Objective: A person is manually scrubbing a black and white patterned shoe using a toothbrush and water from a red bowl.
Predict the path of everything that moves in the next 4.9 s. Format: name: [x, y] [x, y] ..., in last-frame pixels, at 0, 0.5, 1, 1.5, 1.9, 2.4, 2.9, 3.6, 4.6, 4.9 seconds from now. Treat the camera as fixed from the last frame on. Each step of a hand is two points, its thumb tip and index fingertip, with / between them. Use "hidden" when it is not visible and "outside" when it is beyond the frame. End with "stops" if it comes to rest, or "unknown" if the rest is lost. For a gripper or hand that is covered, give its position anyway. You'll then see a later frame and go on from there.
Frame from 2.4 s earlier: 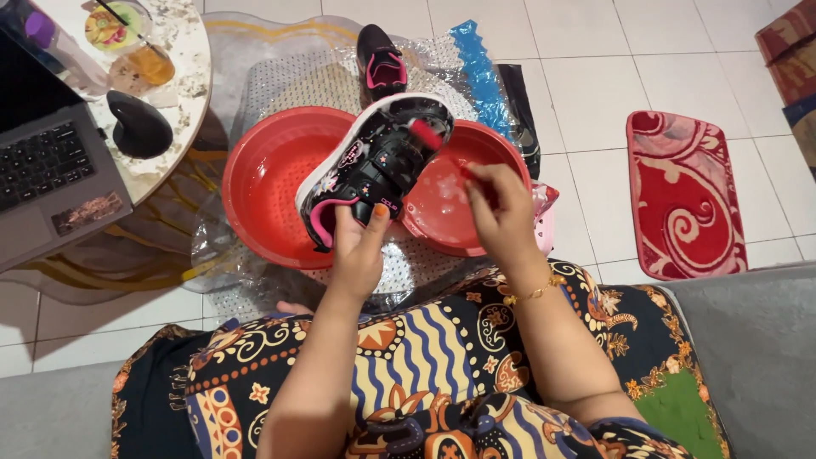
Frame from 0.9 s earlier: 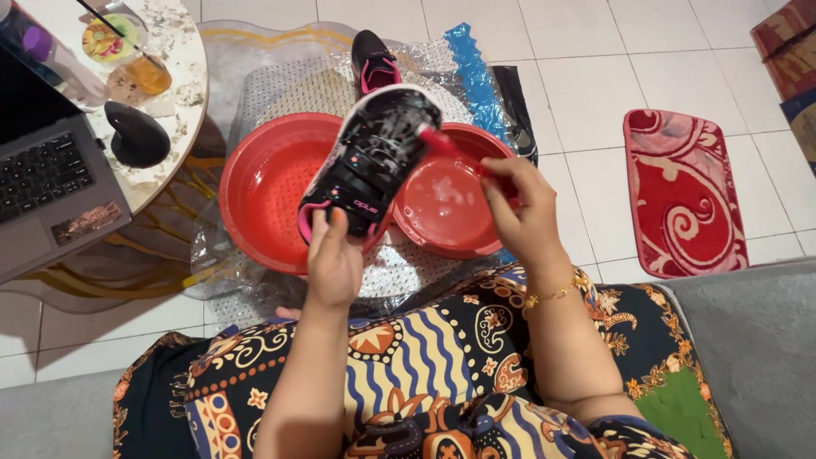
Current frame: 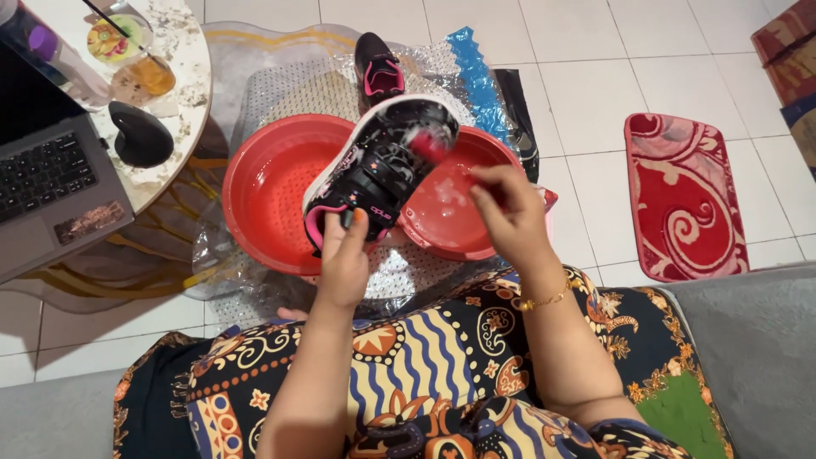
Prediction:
black sneaker with pink trim and white sole: [380, 166] [370, 173] [368, 176] [378, 180] [367, 177] [371, 182] [376, 187] [373, 182] [382, 186] [389, 192]
red toothbrush: [459, 170] [469, 159] [475, 169] [458, 174] [488, 142] [461, 166] [468, 171] [456, 219] [447, 227] [435, 237]
left hand: [351, 212]/[348, 179] [400, 220]/[388, 187] [400, 233]/[389, 209] [418, 235]/[403, 217] [412, 221]/[396, 199] [416, 229]/[406, 223] [416, 242]/[404, 241] [414, 232]/[406, 228] [426, 230]/[410, 228] [422, 248]/[407, 249]
right hand: [471, 188]/[471, 173] [482, 184]/[482, 169] [493, 184]/[492, 168] [475, 191]/[471, 177] [501, 174]/[498, 161] [478, 193]/[477, 178] [486, 193]/[481, 179] [480, 231]/[472, 215] [475, 240]/[462, 223] [471, 244]/[458, 226]

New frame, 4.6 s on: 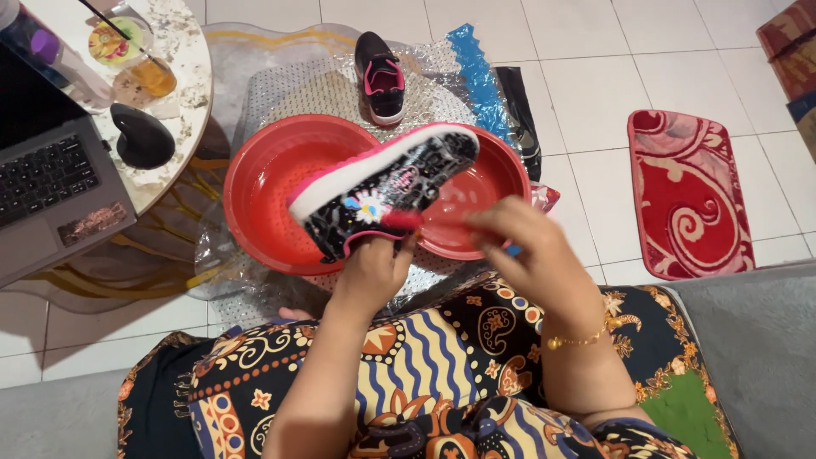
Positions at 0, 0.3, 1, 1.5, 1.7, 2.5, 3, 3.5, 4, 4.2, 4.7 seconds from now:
black sneaker with pink trim and white sole: [381, 187] [389, 193] [390, 197] [384, 195] [381, 191] [372, 192] [368, 188] [361, 185] [365, 179] [367, 175] [370, 155]
red toothbrush: [446, 228] [434, 238] [419, 233] [461, 179] [440, 196] [468, 160] [479, 149] [473, 150] [479, 147] [483, 138] [446, 169]
left hand: [426, 231]/[410, 229] [423, 248]/[408, 250] [425, 243]/[420, 241] [416, 251]/[403, 257] [418, 249]/[401, 253] [417, 243]/[400, 251] [420, 236]/[403, 244] [411, 222]/[396, 220] [410, 214]/[391, 200] [392, 218]/[372, 195] [343, 208]/[338, 178]
right hand: [475, 241]/[461, 225] [470, 245]/[457, 227] [455, 257]/[439, 234] [489, 211]/[475, 186] [469, 224]/[454, 201] [486, 193]/[479, 167] [492, 184]/[491, 162] [484, 184]/[482, 164] [486, 188]/[485, 167] [490, 176]/[488, 155] [455, 199]/[456, 177]

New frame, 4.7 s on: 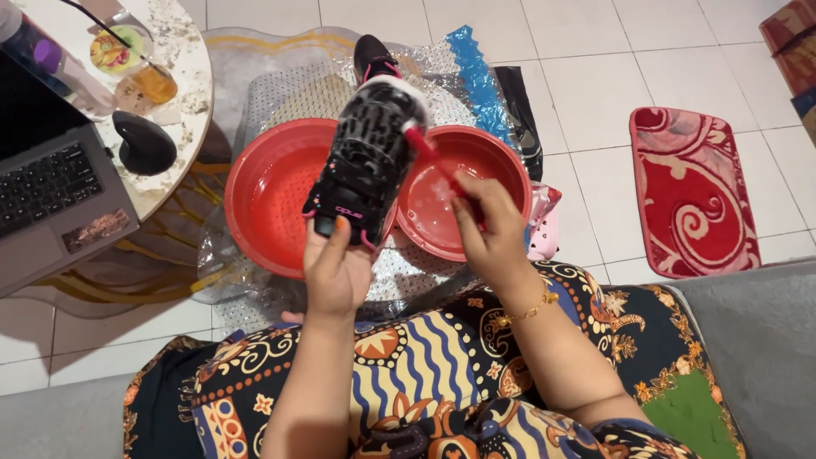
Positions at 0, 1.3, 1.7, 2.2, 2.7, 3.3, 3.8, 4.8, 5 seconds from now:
black sneaker with pink trim and white sole: [367, 159] [369, 185] [381, 214] [388, 217] [385, 212] [394, 214] [363, 212] [336, 198] [337, 197]
red toothbrush: [444, 172] [432, 190] [428, 219] [408, 259] [403, 260] [391, 251] [445, 182] [461, 190] [435, 207]
left hand: [341, 213]/[336, 183] [373, 219]/[385, 266] [432, 252]/[408, 257] [439, 264]/[412, 269] [441, 257]/[415, 268] [439, 260]/[417, 259] [425, 241]/[395, 241] [388, 239]/[369, 248] [388, 240]/[368, 253]
right hand: [453, 202]/[454, 180] [446, 216]/[444, 200] [451, 231]/[441, 212] [442, 261]/[428, 247] [446, 273]/[433, 255] [425, 265]/[417, 247] [459, 210]/[453, 190] [471, 203]/[469, 194] [445, 218]/[443, 212]

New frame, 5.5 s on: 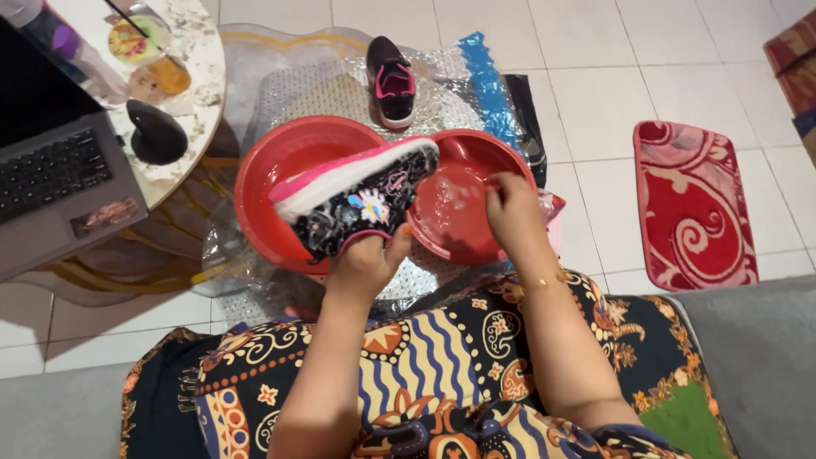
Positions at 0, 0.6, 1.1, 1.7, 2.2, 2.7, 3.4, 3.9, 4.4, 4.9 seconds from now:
black sneaker with pink trim and white sole: [353, 198] [362, 198] [342, 198] [336, 197] [334, 193] [339, 200] [345, 202] [363, 205] [360, 206] [354, 209]
red toothbrush: [474, 175] [419, 201] [452, 162] [428, 179] [422, 187] [435, 174] [447, 163] [413, 209] [437, 191] [459, 174]
left hand: [410, 234]/[383, 251] [420, 221]/[390, 203] [394, 245]/[375, 242] [380, 245]/[366, 242] [372, 239]/[365, 228] [387, 235]/[373, 228] [392, 248]/[374, 241] [411, 235]/[378, 203] [421, 236]/[385, 212] [419, 236]/[384, 211]
right hand: [490, 191]/[487, 180] [440, 220]/[430, 201] [462, 192]/[459, 175] [438, 206]/[431, 188] [428, 213]/[423, 194] [442, 200]/[437, 182] [453, 189]/[448, 171] [431, 229]/[425, 207] [453, 214]/[445, 196] [479, 205]/[472, 184]

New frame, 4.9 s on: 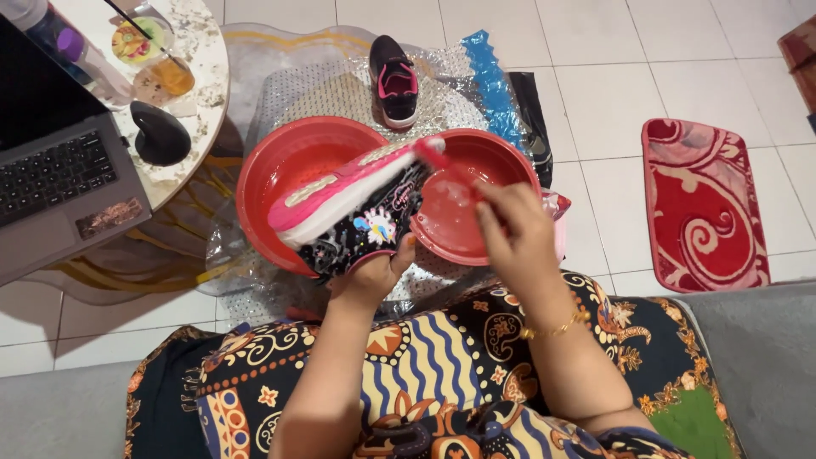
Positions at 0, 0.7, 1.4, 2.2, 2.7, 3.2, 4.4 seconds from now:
black sneaker with pink trim and white sole: [354, 210] [348, 210] [342, 208] [339, 201] [347, 204] [370, 208] [345, 201]
red toothbrush: [460, 175] [465, 166] [456, 163] [454, 159] [439, 181] [406, 218] [463, 160]
left hand: [420, 238]/[385, 212] [412, 243]/[380, 220] [399, 252]/[380, 218] [391, 244]/[374, 216] [406, 236]/[372, 213] [428, 234]/[392, 222] [392, 246]/[375, 242]
right hand: [481, 206]/[474, 185] [478, 197]/[473, 176] [467, 197]/[462, 176] [460, 195]/[456, 174] [449, 206]/[445, 185] [425, 235]/[417, 211] [473, 189]/[468, 174]

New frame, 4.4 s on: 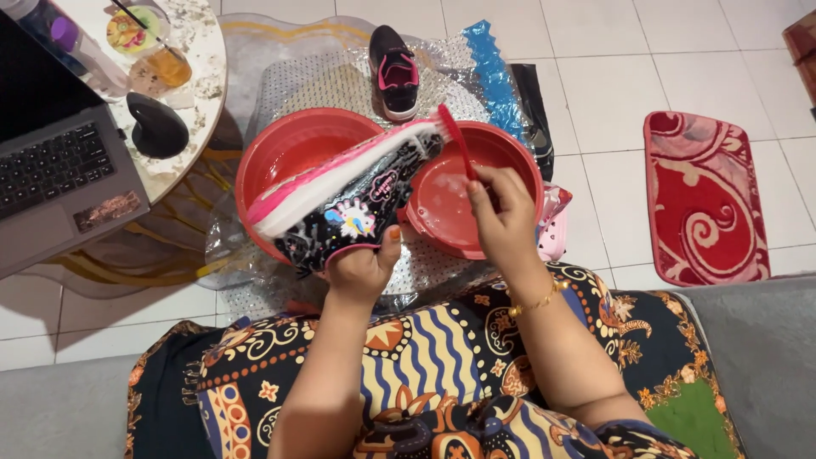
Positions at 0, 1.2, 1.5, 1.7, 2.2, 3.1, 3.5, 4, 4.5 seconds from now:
black sneaker with pink trim and white sole: [344, 195] [380, 161] [383, 161] [378, 158] [369, 157] [343, 152] [353, 164] [363, 160] [356, 167]
red toothbrush: [464, 153] [441, 165] [440, 168] [426, 180] [413, 189] [477, 168] [413, 210] [422, 210] [423, 200]
left hand: [392, 240]/[375, 236] [367, 201]/[352, 175] [378, 201]/[356, 173] [371, 205]/[350, 177] [339, 200]/[343, 171] [293, 193]/[319, 154] [323, 206]/[347, 172] [312, 213]/[343, 166] [340, 221]/[355, 172]
right hand: [473, 183]/[469, 167] [450, 190]/[447, 171] [455, 192]/[449, 174] [443, 200]/[439, 180] [434, 202]/[426, 181] [488, 192]/[486, 175] [426, 224]/[422, 206] [434, 215]/[433, 203] [438, 209]/[431, 194]

